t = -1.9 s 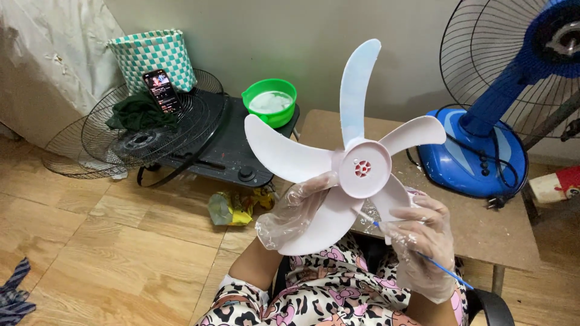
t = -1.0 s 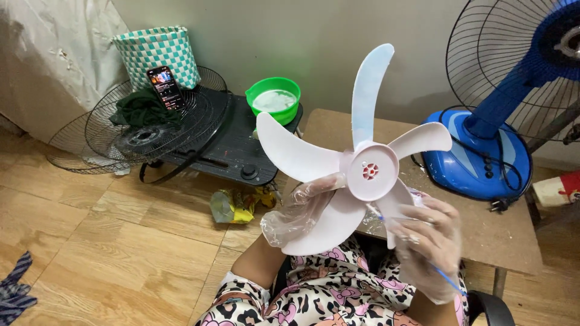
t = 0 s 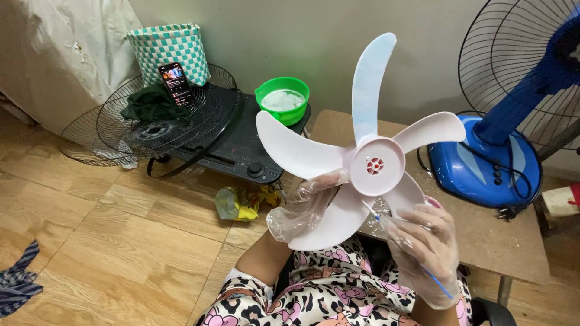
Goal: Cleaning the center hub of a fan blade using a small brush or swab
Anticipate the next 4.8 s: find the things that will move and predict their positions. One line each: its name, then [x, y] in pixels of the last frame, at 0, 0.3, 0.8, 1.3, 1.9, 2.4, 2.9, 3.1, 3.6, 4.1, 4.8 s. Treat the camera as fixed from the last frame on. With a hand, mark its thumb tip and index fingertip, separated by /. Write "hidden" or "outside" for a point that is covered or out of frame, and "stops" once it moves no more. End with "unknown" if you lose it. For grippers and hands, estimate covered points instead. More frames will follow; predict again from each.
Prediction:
pale pink five-blade fan propeller: [375, 166] [377, 166] [375, 167] [375, 167] [375, 167] [379, 168] [377, 166] [378, 167] [381, 169] [378, 168] [389, 176]
small blue-handled paintbrush: [408, 250] [409, 247] [403, 249] [404, 241] [409, 243] [394, 245] [412, 240] [418, 242] [410, 241] [424, 243] [426, 252]
left hand: [331, 180]/[345, 167] [338, 178]/[347, 164] [340, 181]/[346, 166] [343, 181]/[337, 153] [343, 179]/[342, 160] [342, 176]/[343, 156] [339, 172]/[340, 151] [337, 170]/[339, 148] [339, 168]/[343, 146] [342, 166]/[352, 145] [340, 163]/[362, 153]
right hand: [384, 238]/[390, 225] [385, 238]/[393, 225] [385, 237]/[389, 233] [379, 236]/[389, 227] [385, 234]/[392, 224] [375, 241]/[386, 230] [386, 236]/[397, 227] [389, 234]/[398, 226] [385, 236]/[388, 228] [397, 232]/[398, 231] [402, 240]/[405, 230]

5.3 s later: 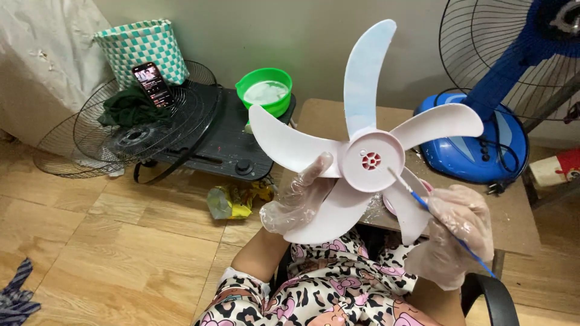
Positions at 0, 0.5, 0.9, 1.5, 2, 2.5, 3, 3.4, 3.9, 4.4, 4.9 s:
small blue-handled paintbrush: [441, 222] [463, 226] [450, 252] [471, 266] [489, 277] [428, 255] [418, 241] [412, 226] [421, 234] [408, 234] [407, 236]
right hand: [430, 226]/[434, 210] [462, 242]/[431, 230] [430, 317]/[435, 260] unknown

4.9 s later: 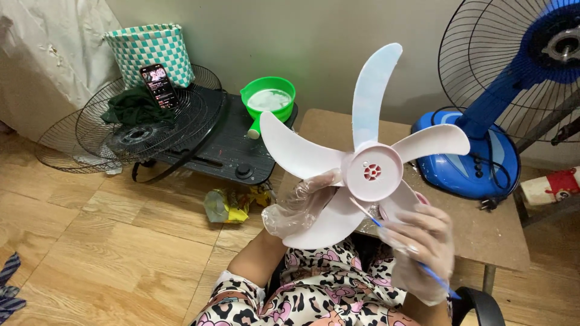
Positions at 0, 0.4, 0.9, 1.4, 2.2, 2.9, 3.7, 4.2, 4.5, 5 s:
small blue-handled paintbrush: [404, 248] [428, 256] [420, 253] [427, 256] [427, 250] [389, 245] [404, 243] [395, 242] [398, 245] [408, 246]
left hand: [336, 172]/[357, 159] [334, 171]/[351, 156] [337, 173]/[354, 158] [332, 174]/[349, 157] [329, 169]/[348, 155] [333, 173]/[350, 155] [334, 178]/[353, 162] [341, 177]/[359, 165] [334, 174]/[350, 157] [327, 178]/[335, 150]
right hand: [386, 240]/[389, 232] [411, 250]/[407, 238] [410, 250]/[399, 238] [412, 249]/[403, 241] [410, 244]/[403, 234] [375, 235]/[370, 225] [377, 238]/[392, 222] [377, 231]/[378, 223] [376, 236]/[381, 223] [389, 240]/[395, 231]

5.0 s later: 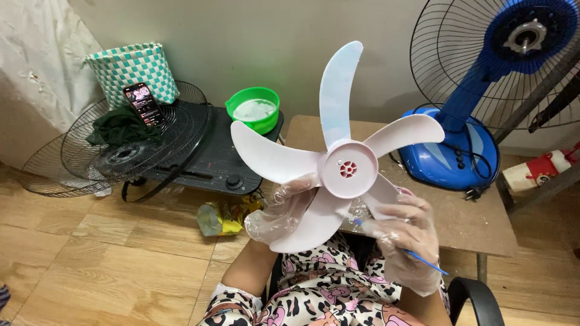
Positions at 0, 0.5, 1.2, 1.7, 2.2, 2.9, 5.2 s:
small blue-handled paintbrush: [392, 243] [380, 249] [395, 237] [385, 237] [385, 234] [390, 231] [395, 228]
right hand: [374, 238]/[379, 229] [371, 240]/[359, 234] [373, 230]/[377, 225] [374, 236]/[369, 222] [370, 235]/[380, 222] [364, 228]/[371, 218] [378, 220]/[370, 216]

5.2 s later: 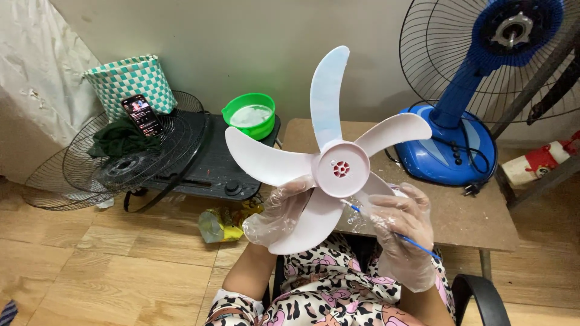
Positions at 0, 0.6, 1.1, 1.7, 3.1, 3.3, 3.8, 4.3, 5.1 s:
small blue-handled paintbrush: [390, 229] [391, 229] [386, 229] [377, 232] [382, 232] [398, 230] [383, 227] [390, 226] [404, 229]
left hand: [306, 182]/[315, 156] [308, 173]/[318, 150] [292, 178]/[301, 164] [306, 177]/[321, 156] [304, 187]/[316, 161] [303, 187]/[316, 162] [305, 173]/[316, 148] [292, 180]/[300, 162] [302, 179]/[308, 154]
right hand: [372, 222]/[364, 218] [366, 222]/[365, 217] [369, 220]/[366, 216] [363, 232]/[366, 225] [370, 232]/[363, 223] [379, 227]/[379, 222] [368, 230]/[367, 219] [377, 225]/[373, 218] [388, 227]/[382, 220]

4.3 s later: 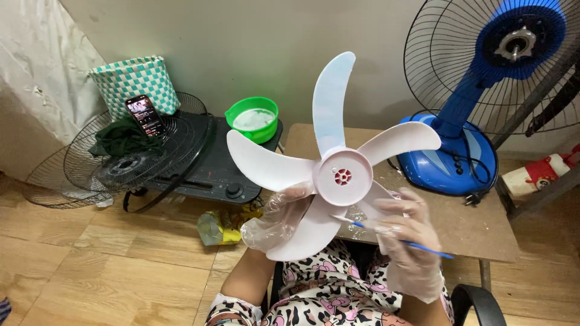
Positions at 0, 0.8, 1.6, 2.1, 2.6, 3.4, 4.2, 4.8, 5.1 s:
small blue-handled paintbrush: [393, 236] [407, 240] [396, 239] [390, 236] [406, 232] [412, 231] [411, 234] [405, 242] [397, 243]
left hand: [294, 185]/[302, 168] [305, 185]/[312, 160] [311, 184]/[313, 154] [295, 184]/[297, 165] [284, 186]/[287, 167] [280, 191]/[284, 172] [308, 181]/[311, 156] [312, 194]/[318, 167] [314, 192]/[322, 166]
right hand: [380, 235]/[376, 228] [391, 238]/[385, 230] [383, 238]/[379, 230] [375, 233]/[368, 225] [393, 227]/[385, 225] [398, 229]/[389, 221] [399, 230]/[391, 222] [392, 238]/[385, 234] [387, 243]/[376, 234]

